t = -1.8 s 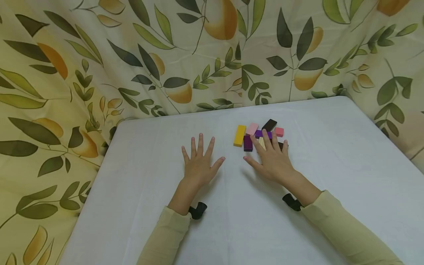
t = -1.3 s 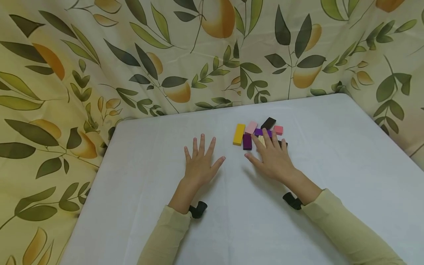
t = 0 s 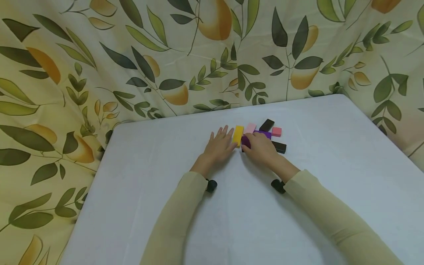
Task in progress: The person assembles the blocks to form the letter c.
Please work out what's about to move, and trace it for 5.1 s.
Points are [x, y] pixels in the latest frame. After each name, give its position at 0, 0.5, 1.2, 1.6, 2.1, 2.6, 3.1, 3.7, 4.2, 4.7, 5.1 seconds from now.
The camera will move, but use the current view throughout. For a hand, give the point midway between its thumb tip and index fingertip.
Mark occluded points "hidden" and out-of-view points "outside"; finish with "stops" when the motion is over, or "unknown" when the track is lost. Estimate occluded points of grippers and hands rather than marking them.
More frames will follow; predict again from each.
yellow block: [238, 135] [239, 133] [239, 136] [231, 141] [224, 146] [218, 149] [212, 152] [210, 157] [211, 159] stops
dark plum block: [245, 142] [245, 142] [245, 142] [243, 147] [239, 152] [234, 156] [231, 161] [230, 168] [230, 172] [229, 176] [226, 181]
left hand: [242, 135] [246, 134] [247, 137] [240, 142] [232, 148] unknown
right hand: [251, 141] [250, 143] [251, 148] [249, 153] [246, 158] [241, 162] [238, 168] [236, 174] [236, 179] [235, 183] [233, 188]

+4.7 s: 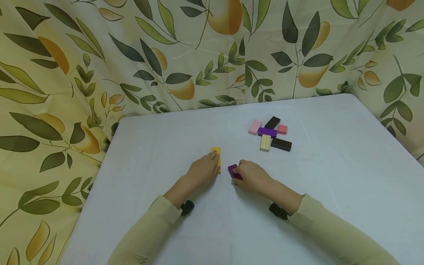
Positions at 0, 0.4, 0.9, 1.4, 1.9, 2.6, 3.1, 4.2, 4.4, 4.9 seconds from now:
dark plum block: [234, 172] [231, 177] [227, 182] [224, 183] stops
right hand: [240, 179] [237, 184] [234, 190] [231, 190] [229, 189] [229, 188] [229, 188] [233, 177] [238, 171] [256, 159]

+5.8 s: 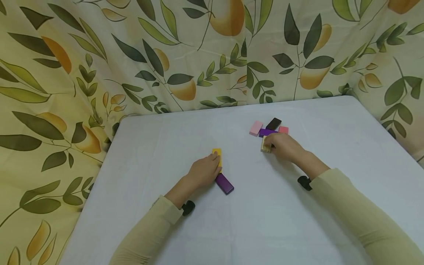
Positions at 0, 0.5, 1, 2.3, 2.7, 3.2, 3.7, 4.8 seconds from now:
cream wooden block: [266, 145] [256, 150] [245, 149] [226, 145] [223, 144] [219, 144] stops
right hand: [276, 147] [265, 151] [255, 151] [238, 147] [236, 147] [233, 146] [230, 146] [229, 145]

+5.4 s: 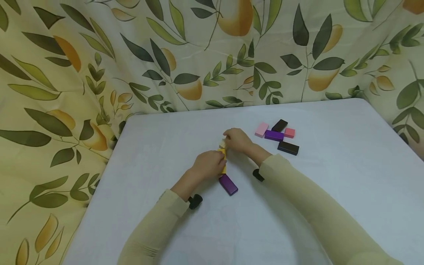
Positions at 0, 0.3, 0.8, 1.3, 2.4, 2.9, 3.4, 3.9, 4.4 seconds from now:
glossy black block: [288, 148] [288, 148] [288, 148] hidden [279, 156] [275, 162] [267, 172] [260, 181] [253, 189]
left hand: [230, 163] [232, 161] [233, 169] [238, 181] [238, 188] stops
right hand: [233, 137] [237, 132] [261, 134] [281, 139] [287, 158] [283, 165] [276, 174] [268, 185] [261, 193]

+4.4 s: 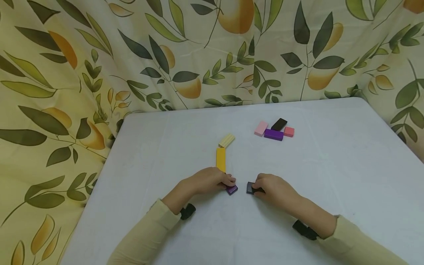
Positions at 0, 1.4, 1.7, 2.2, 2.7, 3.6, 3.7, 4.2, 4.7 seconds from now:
glossy black block: [254, 188] [243, 196] [243, 196] [242, 195] [242, 195] [246, 199] stops
left hand: [239, 185] [239, 185] [239, 185] [239, 185] [239, 186] [240, 168] [238, 163] [236, 151] [238, 144]
right hand: [261, 192] [251, 202] [250, 201] [249, 201] [248, 200] [251, 181] [254, 175] [268, 155] [280, 137]

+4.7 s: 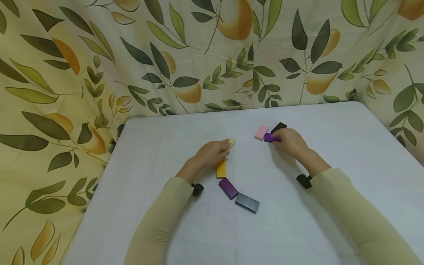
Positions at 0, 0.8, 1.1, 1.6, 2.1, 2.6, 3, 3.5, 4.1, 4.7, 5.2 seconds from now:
bright violet block: [272, 138] [267, 144] [260, 145] [252, 145] [246, 144] [244, 143] [241, 141] [238, 139] [238, 139] [239, 139] [242, 138]
right hand: [279, 140] [275, 146] [269, 147] [261, 146] [256, 144] [253, 144] [252, 142] [248, 140] [247, 139] [248, 139] [261, 128]

